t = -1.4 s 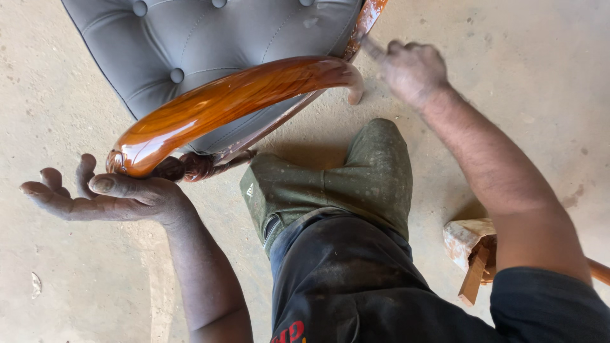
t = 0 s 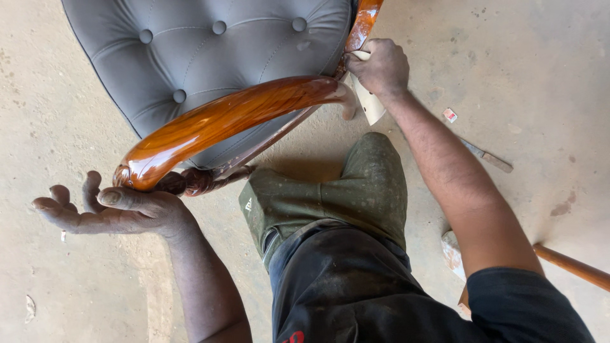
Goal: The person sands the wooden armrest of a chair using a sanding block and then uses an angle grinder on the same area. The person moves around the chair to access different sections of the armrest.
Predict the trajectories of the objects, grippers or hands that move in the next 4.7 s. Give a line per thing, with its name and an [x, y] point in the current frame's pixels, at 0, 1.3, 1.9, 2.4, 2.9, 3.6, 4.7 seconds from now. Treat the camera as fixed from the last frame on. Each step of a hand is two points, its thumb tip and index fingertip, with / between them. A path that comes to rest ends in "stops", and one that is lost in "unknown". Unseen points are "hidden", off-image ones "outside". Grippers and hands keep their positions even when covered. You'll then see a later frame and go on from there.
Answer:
folded sandpaper with holes: [368, 97] [387, 95] [319, 142] [310, 138] [300, 150] [248, 197] hidden
wooden armchair with grey tufted upholstery: [219, 71] [221, 76] [224, 86] [225, 87] [223, 87] [211, 110] [211, 97]
left hand: [105, 197]/[42, 203] [111, 198]/[47, 204] [121, 198]/[53, 205] [122, 197]/[54, 207] [122, 196]/[56, 204] [131, 185]/[71, 195] [122, 193]/[60, 200]
right hand: [349, 57]/[359, 56] [359, 59]/[374, 57] [323, 106]/[323, 107] [325, 101]/[324, 106] [312, 116]/[311, 118] [237, 164]/[239, 168] [296, 149]/[300, 152]

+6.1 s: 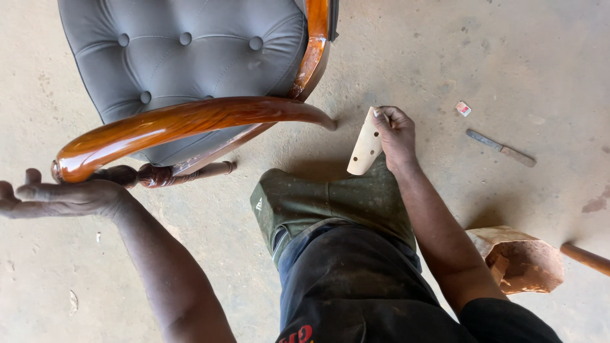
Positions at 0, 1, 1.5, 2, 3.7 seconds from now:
folded sandpaper with holes: [366, 145] [482, 342] outside outside outside
wooden armchair with grey tufted upholstery: [191, 76] [426, 201] outside stops
right hand: [376, 112]/[373, 116] outside outside outside outside

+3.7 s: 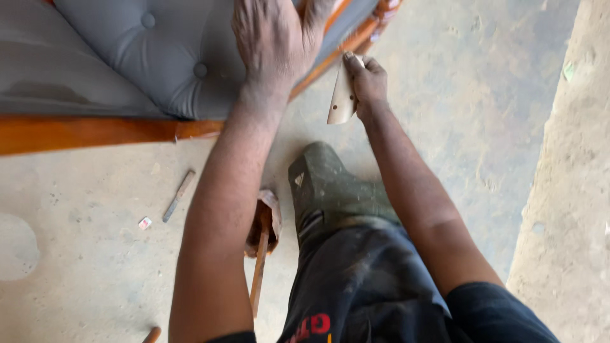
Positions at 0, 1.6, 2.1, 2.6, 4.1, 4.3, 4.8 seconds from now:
folded sandpaper with holes: [342, 93] [315, 116] [298, 136] [312, 130] [335, 102] [365, 64] [369, 63]
right hand: [348, 54]/[348, 60] [315, 74]/[319, 81] [293, 94]/[297, 100] [297, 94]/[302, 94] [332, 55]/[332, 62] [368, 22]/[366, 34] [371, 21]/[366, 35]

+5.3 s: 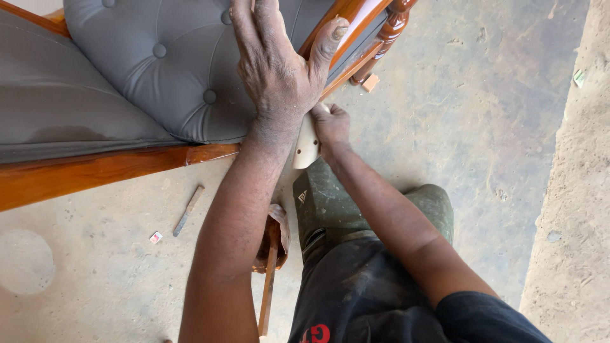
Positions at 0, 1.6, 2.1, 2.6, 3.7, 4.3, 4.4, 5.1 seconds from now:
folded sandpaper with holes: [307, 141] [305, 153] [309, 159] [353, 102] [375, 119] [351, 132] [358, 123] [364, 166]
wooden armchair with grey tufted upholstery: [162, 71] hidden [159, 84] [163, 73] [171, 59] [174, 46] [177, 43] [173, 59]
right hand: [309, 101]/[314, 108] [299, 115]/[302, 115] [292, 120]/[297, 122] [355, 60]/[356, 69] [323, 138]/[329, 129] [332, 146]/[330, 139] [340, 137]/[337, 130] [337, 181]/[335, 175]

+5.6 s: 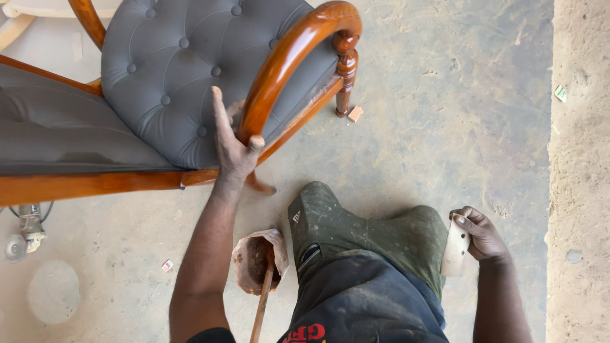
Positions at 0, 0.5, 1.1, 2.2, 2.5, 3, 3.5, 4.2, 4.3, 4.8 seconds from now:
folded sandpaper with holes: [456, 248] [464, 262] [444, 236] [370, 323] outside outside outside hidden hidden outside
wooden armchair with grey tufted upholstery: [181, 95] [220, 103] [230, 121] [119, 69] stops
left hand: [260, 144]/[215, 94] [318, 92]/[258, 57] [334, 173]/[291, 139] [341, 330]/[331, 327] outside outside outside unknown
right hand: [452, 213]/[456, 215] [471, 229]/[474, 231] [465, 205]/[463, 208] [366, 267]/[367, 273] outside outside outside unknown

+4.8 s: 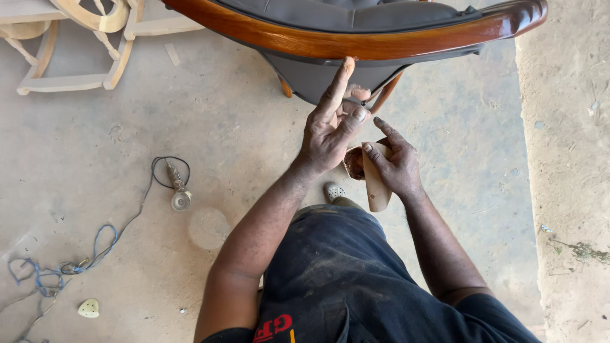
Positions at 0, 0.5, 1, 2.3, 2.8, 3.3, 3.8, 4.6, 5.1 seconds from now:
folded sandpaper with holes: [376, 179] [376, 174] [378, 171] [353, 159] [354, 153] [280, 136] [242, 110] [232, 54] [261, 64]
wooden armchair with grey tufted upholstery: [353, 43] [353, 43] [353, 43] [365, 40] [359, 44] [339, 48] stops
left hand: [359, 114]/[344, 64] [357, 98]/[356, 66] [349, 101]/[352, 70] [414, 28]/outside [299, 22]/outside [163, 149]/[151, 141] [159, 104]/[154, 94] [184, 20]/[188, 13] [224, 33]/[229, 24]
right hand: [364, 146]/[377, 120] [365, 142]/[376, 117] [366, 138]/[377, 115] [341, 128]/[341, 114] [341, 121]/[341, 111] [267, 103]/[268, 104] [243, 81]/[247, 80] [250, 45]/[255, 47] [276, 67]/[279, 72]

